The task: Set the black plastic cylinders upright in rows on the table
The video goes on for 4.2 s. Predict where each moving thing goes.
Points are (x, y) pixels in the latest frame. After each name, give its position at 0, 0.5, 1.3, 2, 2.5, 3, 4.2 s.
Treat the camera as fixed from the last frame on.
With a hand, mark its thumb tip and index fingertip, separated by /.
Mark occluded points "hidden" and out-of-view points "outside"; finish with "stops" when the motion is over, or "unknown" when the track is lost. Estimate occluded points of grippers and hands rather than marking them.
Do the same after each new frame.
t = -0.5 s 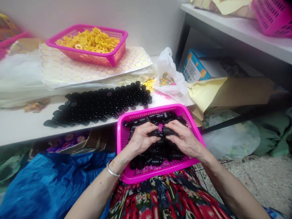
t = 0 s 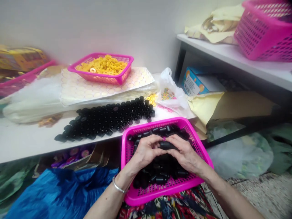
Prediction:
black plastic cylinder: (166, 145) (166, 134) (145, 119) hidden hidden hidden hidden
left hand: (168, 152)/(166, 139) (168, 143)/(163, 129) (137, 133)/(136, 131) (134, 140)/(129, 136) (133, 141)/(132, 137) (131, 144)/(129, 137) (162, 157)/(163, 147)
right hand: (170, 150)/(162, 144) (164, 136)/(159, 131) (147, 122)/(143, 116) (144, 120)/(142, 120) (149, 127)/(148, 128) (167, 157)/(161, 151) (176, 153)/(176, 143)

